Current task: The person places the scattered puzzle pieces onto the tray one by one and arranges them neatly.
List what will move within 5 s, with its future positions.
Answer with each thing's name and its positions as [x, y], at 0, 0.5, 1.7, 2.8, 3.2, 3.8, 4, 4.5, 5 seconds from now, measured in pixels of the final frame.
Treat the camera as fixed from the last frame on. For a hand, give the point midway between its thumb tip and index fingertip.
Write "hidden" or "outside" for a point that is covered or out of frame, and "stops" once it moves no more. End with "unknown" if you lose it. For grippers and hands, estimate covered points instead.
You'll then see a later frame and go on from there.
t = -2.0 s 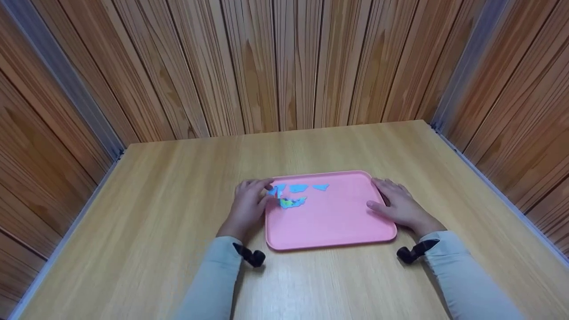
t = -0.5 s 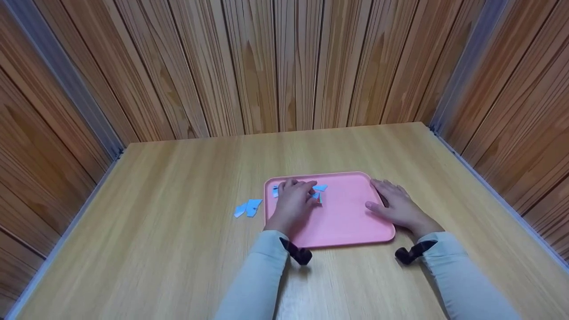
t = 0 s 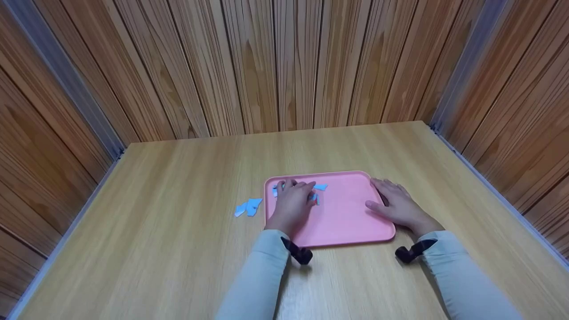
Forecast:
narrow blue puzzle piece: [240, 211] [240, 211] [240, 211] [241, 207] [239, 207] [237, 204] [242, 200] [271, 193] [297, 190]
left hand: [320, 193] [316, 189] [246, 190] [244, 203] [245, 203] [244, 198] [248, 194] [278, 188] [304, 186]

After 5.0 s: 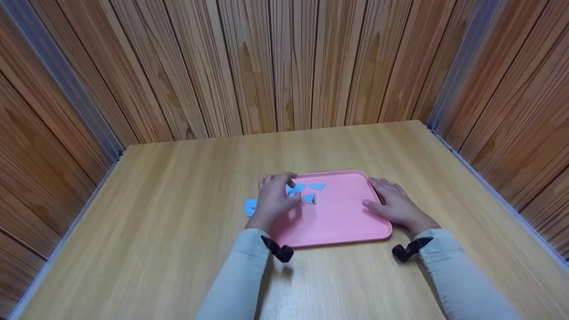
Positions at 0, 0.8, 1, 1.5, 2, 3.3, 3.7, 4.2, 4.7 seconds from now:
narrow blue puzzle piece: [294, 190] [332, 193] [335, 194] [335, 192] [337, 188] [330, 188] stops
wide blue puzzle piece with dark spot: [251, 207] [251, 207] [251, 207] [251, 207] [251, 207] [251, 207] [252, 206] [250, 206] [245, 197]
left hand: [302, 186] [337, 189] [340, 191] [339, 189] [341, 183] [254, 198] [255, 203] [254, 204] [248, 194]

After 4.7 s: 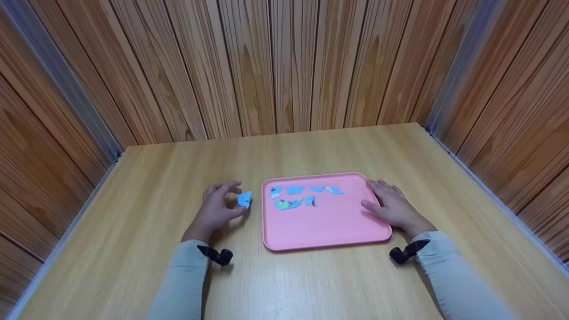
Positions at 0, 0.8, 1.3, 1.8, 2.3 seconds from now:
wide blue puzzle piece with dark spot: [244, 199] [278, 193] [309, 189] [332, 193] hidden
left hand: [248, 196] [286, 189] [314, 187] [338, 191] unknown

